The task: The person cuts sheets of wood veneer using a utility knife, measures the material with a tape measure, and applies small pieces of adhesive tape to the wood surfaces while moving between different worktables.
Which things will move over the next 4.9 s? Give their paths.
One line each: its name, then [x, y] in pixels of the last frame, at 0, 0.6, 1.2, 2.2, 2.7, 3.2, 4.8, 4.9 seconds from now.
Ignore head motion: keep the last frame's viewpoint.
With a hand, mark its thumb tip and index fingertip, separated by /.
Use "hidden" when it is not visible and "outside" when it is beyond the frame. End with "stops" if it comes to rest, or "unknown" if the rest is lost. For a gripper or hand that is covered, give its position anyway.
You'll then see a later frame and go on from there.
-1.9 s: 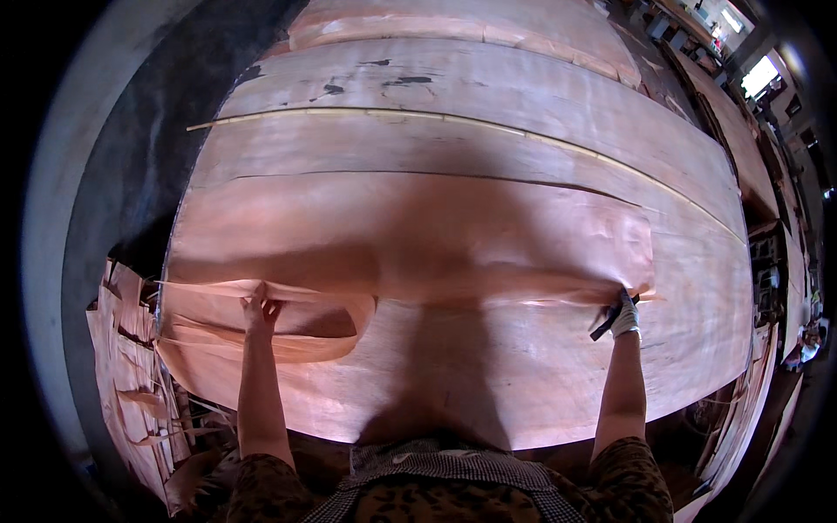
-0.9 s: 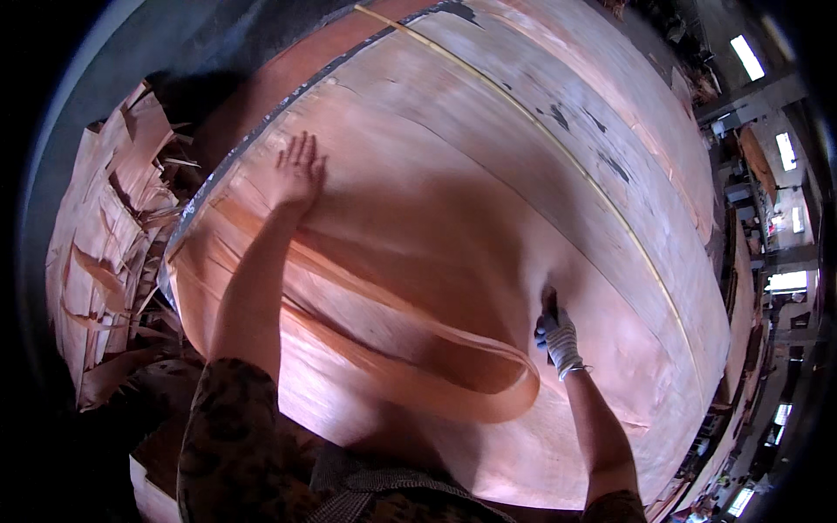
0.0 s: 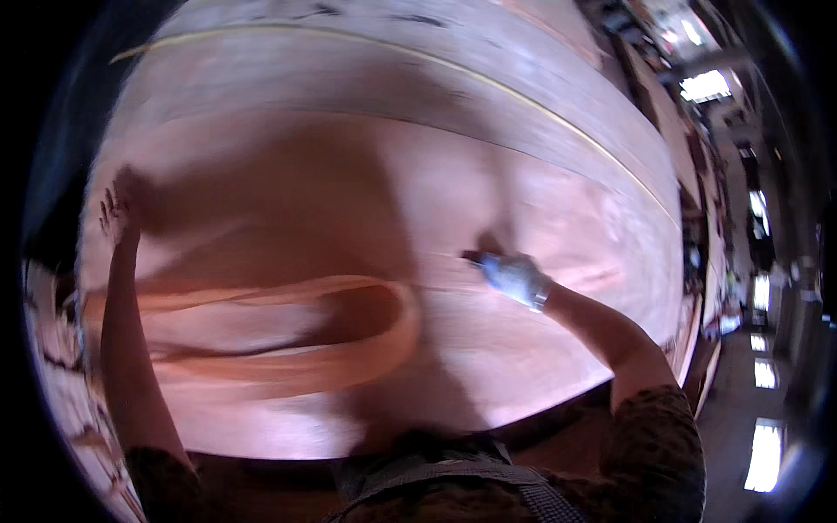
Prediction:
dark utility knife: [475, 258] [578, 268] [600, 225] [264, 158] [450, 169] [607, 255] [579, 178] [578, 176]
wide pink veneer sheet: [353, 203] [523, 224] [435, 221] [249, 217] [466, 226] [542, 224] [488, 215] [493, 213]
left hand: [152, 189]/[144, 169] [451, 221]/[450, 188] [457, 224]/[457, 196] [175, 210]/[155, 178] [409, 161]/[397, 139] [419, 169]/[411, 143] [450, 181]/[445, 158] [448, 182]/[442, 159]
right hand: [496, 263]/[485, 248] [574, 277]/[570, 275] [601, 235]/[598, 230] [277, 166]/[280, 159] [459, 173]/[455, 171] [609, 259]/[605, 252] [581, 184]/[582, 171] [577, 184]/[578, 171]

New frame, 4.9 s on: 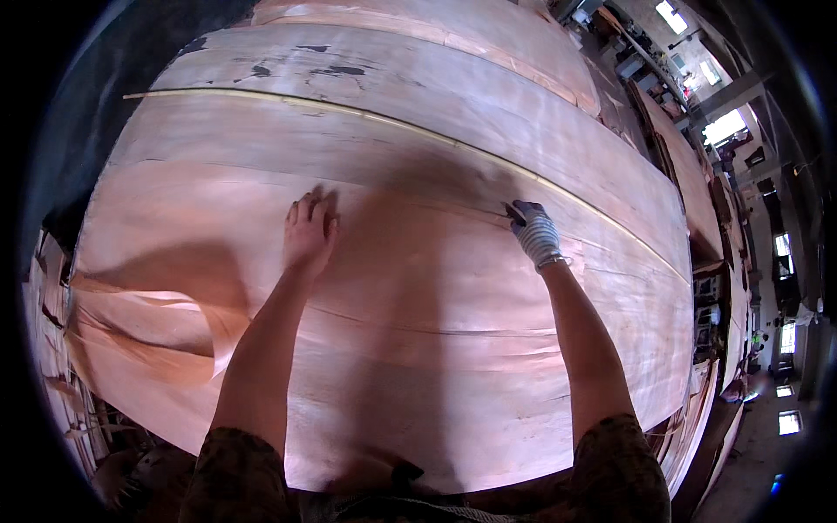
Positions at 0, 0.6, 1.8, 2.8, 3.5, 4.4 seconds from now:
dark utility knife: [514, 213] [554, 86] [243, 409] [688, 509] [668, 393] [663, 387]
wide pink veneer sheet: [373, 255] [368, 266] [603, 392] stops
long curled veneer strip: [160, 346] [160, 346] [105, 345] outside [588, 419] [558, 337]
thin tapered veneer offcut: [438, 203] [371, 144] hidden hidden hidden hidden
right hand: [512, 223]/[515, 207] [555, 105]/[559, 84] [253, 409]/[250, 399] [685, 505]/[693, 499] [668, 395]/[670, 391] [666, 389]/[664, 385]

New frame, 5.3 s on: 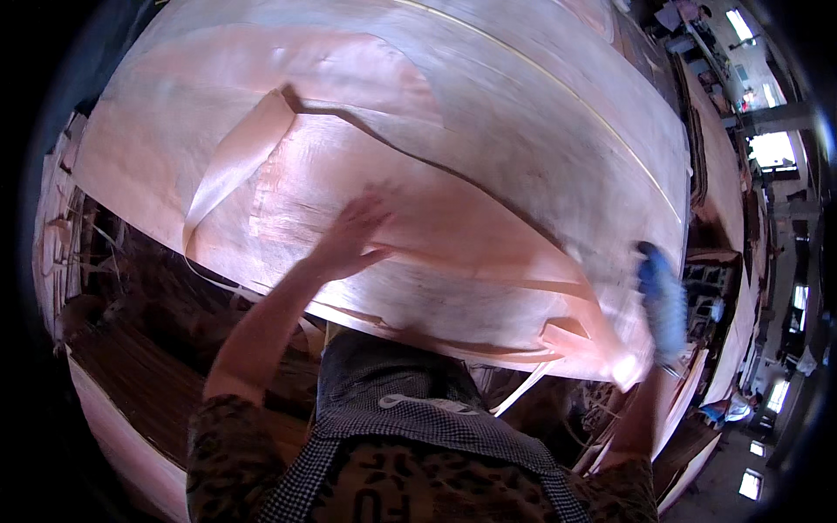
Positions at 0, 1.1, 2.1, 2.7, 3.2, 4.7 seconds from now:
dark utility knife: [646, 254] [427, 242] [528, 284] [500, 395] [473, 413] hidden
long curled veneer strip: [438, 216] [438, 204] [442, 211] [426, 309] [338, 312] hidden
left hand: [389, 254]/[398, 209] [404, 222]/[411, 194] [399, 220]/[406, 201] [386, 204]/[389, 190] [325, 352]/[334, 338] [419, 154]/[461, 127]
right hand: [644, 274]/[644, 256] [451, 253]/[451, 248] [529, 290]/[533, 285] [501, 387]/[506, 381] [462, 416]/[471, 414] unknown

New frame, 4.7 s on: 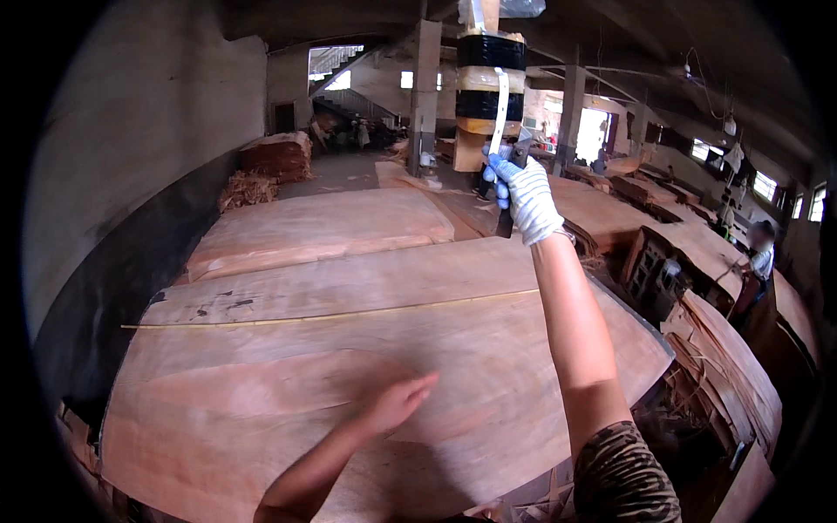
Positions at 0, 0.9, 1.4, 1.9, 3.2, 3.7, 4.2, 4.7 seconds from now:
dark utility knife: [511, 194] [559, 207] [480, 304] [493, 155] [569, 368] [549, 435] [600, 437] [426, 482]
white perforated tape strip: [501, 111] [520, 105] [456, 203] [452, 257] [434, 369] [432, 466] [481, 505] [509, 465]
left hand: [430, 393]/[436, 370] [486, 76]/[439, 67] [469, 177]/[474, 178] [428, 362]/[434, 367] [348, 379]/[356, 360] [304, 479]/[303, 479] [366, 501]/[367, 501] [392, 487]/[388, 488]
right hand: [495, 154]/[491, 157] [541, 161]/[525, 163] [461, 289]/[454, 290] [483, 127]/[466, 128] [566, 350]/[559, 345] [554, 410]/[548, 407] [585, 443]/[588, 440] [423, 492]/[417, 490]

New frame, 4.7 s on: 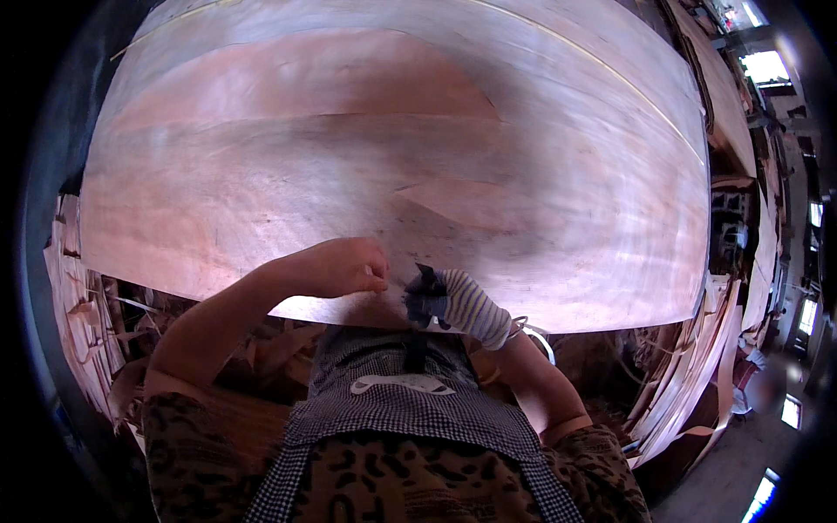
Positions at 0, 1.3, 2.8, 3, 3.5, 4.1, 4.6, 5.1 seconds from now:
dark utility knife: [425, 285] [520, 237] [509, 121] [505, 145] [548, 152] [341, 148] [356, 42] [236, 71]
white perforated tape strip: [534, 335] [487, 292] [480, 194] [480, 205] [539, 215] [337, 186] [350, 85] [208, 107]
left hand: [378, 282]/[373, 277] [409, 238]/[423, 216] [480, 118]/[493, 101] [471, 120]/[481, 105] [488, 149]/[497, 138] [303, 156]/[312, 130] [345, 52]/[353, 35] [212, 132]/[215, 120]
right hand: [415, 300]/[410, 289] [501, 233]/[501, 228] [490, 120]/[496, 127] [486, 145]/[499, 150] [530, 160]/[530, 158] [336, 146]/[346, 140] [361, 39]/[372, 30] [229, 76]/[232, 78]

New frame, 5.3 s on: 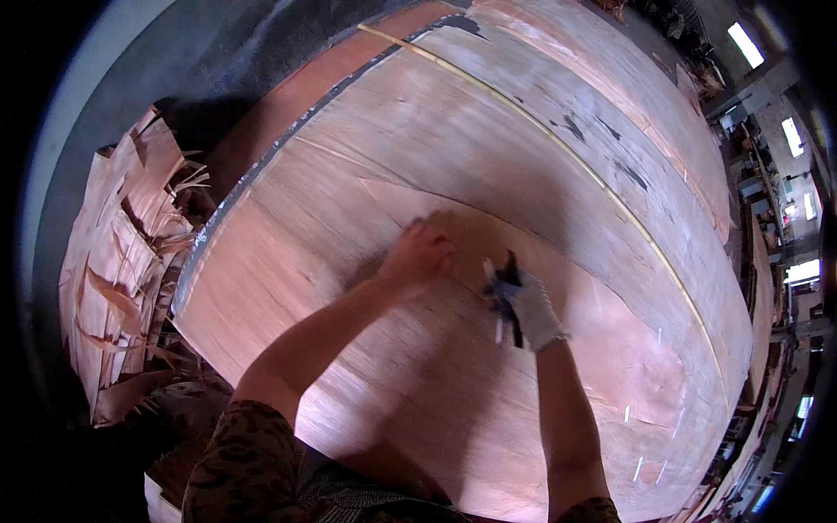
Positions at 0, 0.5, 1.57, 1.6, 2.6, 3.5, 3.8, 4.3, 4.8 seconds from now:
dark utility knife: [513, 294] [392, 192] [591, 300] [574, 349] [355, 428] hidden hidden hidden hidden
white perforated tape strip: [497, 307] [378, 236] hidden hidden hidden hidden hidden hidden hidden
long pink veneer piece: hidden hidden hidden hidden hidden hidden hidden [118, 346] [82, 345]
left hand: [451, 262]/[456, 254] [352, 198]/[364, 175] [532, 266]/[544, 256] [529, 270]/[542, 257] [288, 366]/[289, 351] [175, 343]/[178, 333] [128, 319]/[127, 314] [110, 369]/[117, 380] [79, 351]/[84, 355]
right hand: [500, 275]/[497, 281] [374, 193]/[382, 204] [578, 308]/[575, 310] [571, 324]/[567, 328] [355, 430]/[359, 417] [362, 320]/[376, 313] [326, 248]/[335, 248] [156, 261]/[163, 257] [140, 250]/[147, 244]

